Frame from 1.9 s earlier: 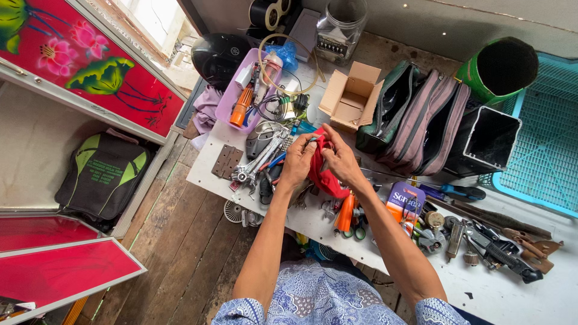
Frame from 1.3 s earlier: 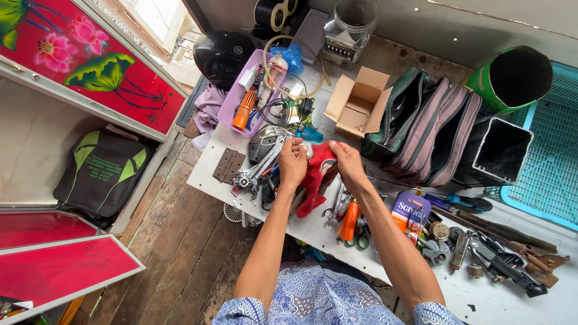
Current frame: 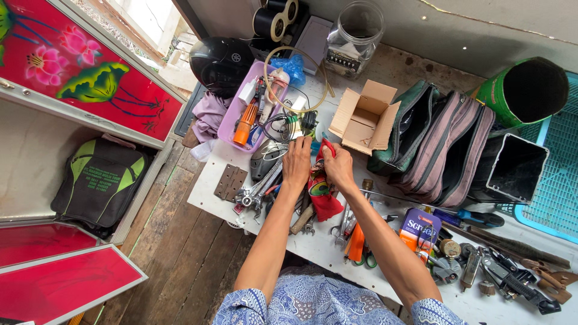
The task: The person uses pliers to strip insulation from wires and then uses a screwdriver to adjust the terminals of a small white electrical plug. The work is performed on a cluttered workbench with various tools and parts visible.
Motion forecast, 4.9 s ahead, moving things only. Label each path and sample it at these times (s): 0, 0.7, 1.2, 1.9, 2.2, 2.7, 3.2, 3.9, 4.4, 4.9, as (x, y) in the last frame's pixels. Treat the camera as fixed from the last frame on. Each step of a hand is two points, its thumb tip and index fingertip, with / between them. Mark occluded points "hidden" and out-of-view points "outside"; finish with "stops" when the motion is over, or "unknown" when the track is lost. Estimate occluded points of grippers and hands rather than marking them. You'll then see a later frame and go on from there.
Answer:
red cloth rag: (323, 188) (330, 196) (385, 180) (419, 190) (426, 194) (431, 198) (425, 202) (419, 210) (431, 197) (418, 210)
translucent teal plastic piece: (314, 147) (331, 154) (377, 182) (409, 195) (414, 198) (421, 197) (424, 206) (426, 189) (406, 198) (419, 190)
left hand: (305, 151)/(308, 138) (328, 164)/(320, 157) (371, 190)/(367, 184) (398, 200)/(394, 190) (404, 203)/(400, 194) (412, 208)/(406, 196) (410, 214)/(417, 207) (401, 207)/(398, 190) (399, 206)/(396, 190) (396, 206)/(393, 192)
right hand: (325, 146)/(325, 148) (337, 163)/(337, 153) (385, 186)/(388, 170) (417, 192)/(418, 181) (422, 196)/(424, 183) (425, 202)/(431, 186) (422, 200)/(425, 184) (413, 205)/(415, 191) (426, 202)/(431, 187) (409, 204)/(411, 196)

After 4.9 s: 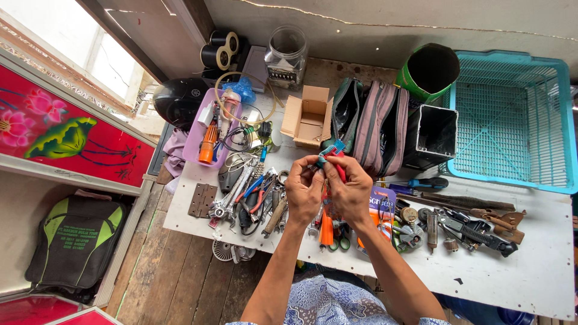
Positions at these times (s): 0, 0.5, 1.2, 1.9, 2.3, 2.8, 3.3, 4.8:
red cloth rag: (336, 167) (341, 155) (340, 167) (330, 179) (331, 178) (337, 162) (324, 163) (332, 168)
left hand: (322, 170)/(318, 160) (325, 170)/(323, 163) (327, 171)/(322, 161) (319, 170)/(312, 156) (318, 169)/(313, 154) (321, 167)/(318, 158) (311, 163)/(312, 155) (314, 163)/(315, 157)
right hand: (328, 163)/(329, 157) (337, 155)/(338, 147) (330, 160)/(330, 152) (344, 150)/(342, 143) (344, 151)/(343, 146) (335, 153)/(340, 140) (319, 162)/(321, 145) (338, 148)/(337, 140)

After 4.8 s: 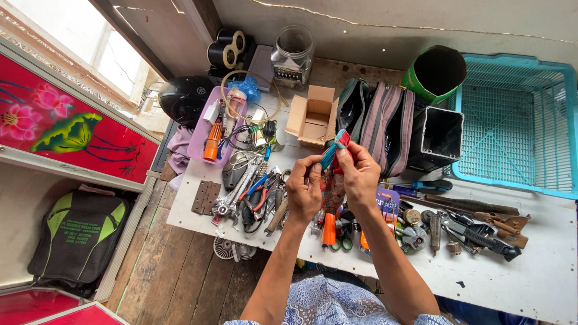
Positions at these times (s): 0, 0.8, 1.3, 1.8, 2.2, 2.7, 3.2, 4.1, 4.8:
red cloth rag: (335, 170) (336, 153) (335, 153) (335, 161) (332, 164) (333, 171) (337, 165) (369, 173) (390, 185)
translucent teal plastic piece: (329, 156) (326, 146) (325, 147) (325, 140) (316, 140) (323, 147) (326, 146) (359, 147) (386, 163)
left hand: (318, 164)/(319, 158) (318, 161)/(318, 153) (320, 160)/(321, 150) (318, 159)/(324, 150) (313, 156)/(320, 147) (320, 160)/(326, 150) (325, 156)/(333, 152) (357, 160)/(363, 148) (387, 172)/(388, 150)
right hand: (342, 149)/(341, 142) (330, 158)/(329, 150) (332, 154)/(334, 150) (326, 158)/(329, 150) (322, 161)/(326, 151) (337, 158)/(334, 153) (331, 164)/(333, 159) (369, 157)/(373, 151) (402, 150)/(400, 147)

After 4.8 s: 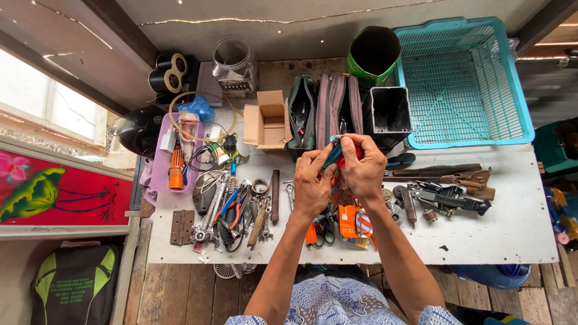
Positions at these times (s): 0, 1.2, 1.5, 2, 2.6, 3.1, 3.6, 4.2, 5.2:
red cloth rag: (342, 176) (339, 165) (343, 167) (348, 166) (354, 156) (352, 136) (304, 161) (265, 196) (260, 192)
translucent teal plastic piece: (332, 156) (331, 135) (343, 133) (348, 130) (346, 121) (346, 122) (337, 135) hidden hidden
left hand: (335, 165)/(331, 144) (324, 150)/(330, 140) (336, 151)/(338, 140) (345, 143)/(346, 139) (345, 132)/(341, 124) (345, 132)/(346, 124) (293, 153)/(292, 146) (221, 187)/(214, 183) (218, 181)/(212, 177)
right hand: (344, 140)/(343, 138) (341, 151)/(339, 148) (350, 146)/(349, 144) (358, 141)/(354, 138) (359, 124)/(358, 123) (355, 122)/(356, 121) (296, 154)/(303, 152) (237, 171)/(239, 178) (227, 171)/(229, 172)

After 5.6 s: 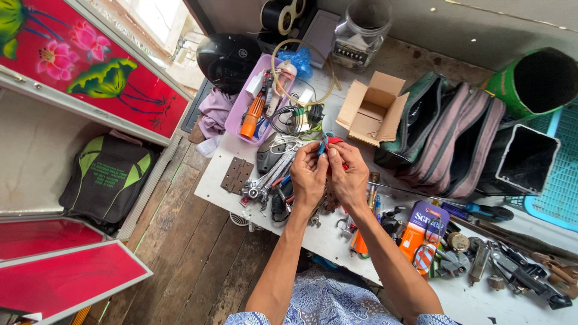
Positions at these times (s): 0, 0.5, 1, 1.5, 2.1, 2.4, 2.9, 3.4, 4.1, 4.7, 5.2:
red cloth rag: (335, 158) (364, 158) (383, 171) (390, 187) (390, 156) (384, 155) (382, 152) (390, 160) (395, 160) (397, 165) (395, 179)
small blue plastic piece: (322, 147) (347, 153) (363, 153) (364, 161) (365, 155) (363, 154) (363, 154) (365, 151) (366, 147) (370, 148) (372, 143)
left hand: (324, 154)/(320, 144) (352, 166)/(353, 152) (367, 173)/(370, 154) (371, 177)/(375, 160) (373, 174)/(372, 155) (370, 173)/(371, 157) (367, 170)/(369, 151) (368, 167)/(368, 148) (373, 170)/(371, 149) (376, 174)/(377, 150) (371, 169)/(376, 151)
right hand: (332, 152)/(331, 145) (365, 164)/(374, 147) (382, 156)/(383, 143) (385, 162)/(382, 156) (384, 170)/(397, 149) (378, 169)/(391, 150) (379, 172)/(390, 154) (384, 167)/(394, 156) (388, 162)/(398, 149) (394, 164)/(401, 153) (387, 168)/(397, 162)

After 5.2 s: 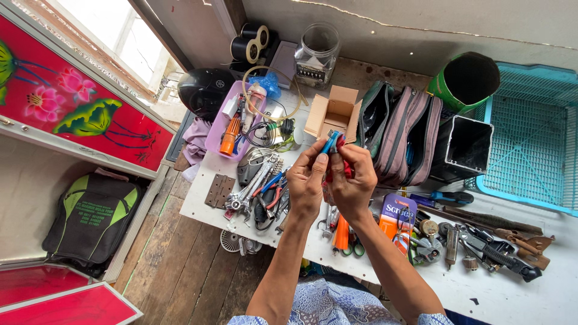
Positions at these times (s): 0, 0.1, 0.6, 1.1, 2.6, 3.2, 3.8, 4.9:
red cloth rag: (340, 162) (341, 159) (343, 161) (340, 163) (342, 164) (344, 164) (343, 161) (349, 154)
left hand: (323, 158)/(326, 143) (325, 158)/(328, 143) (326, 157)/(329, 143) (326, 154)/(332, 142) (325, 156)/(332, 144) (329, 154)/(329, 136) (326, 152)/(325, 133) (331, 154)/(338, 151)
right hand: (333, 154)/(340, 148) (343, 151)/(347, 143) (336, 156)/(344, 147) (335, 158)/(341, 151) (346, 148)/(343, 142) (342, 155)/(347, 149) (337, 155)/(342, 151) (343, 149)/(347, 143)

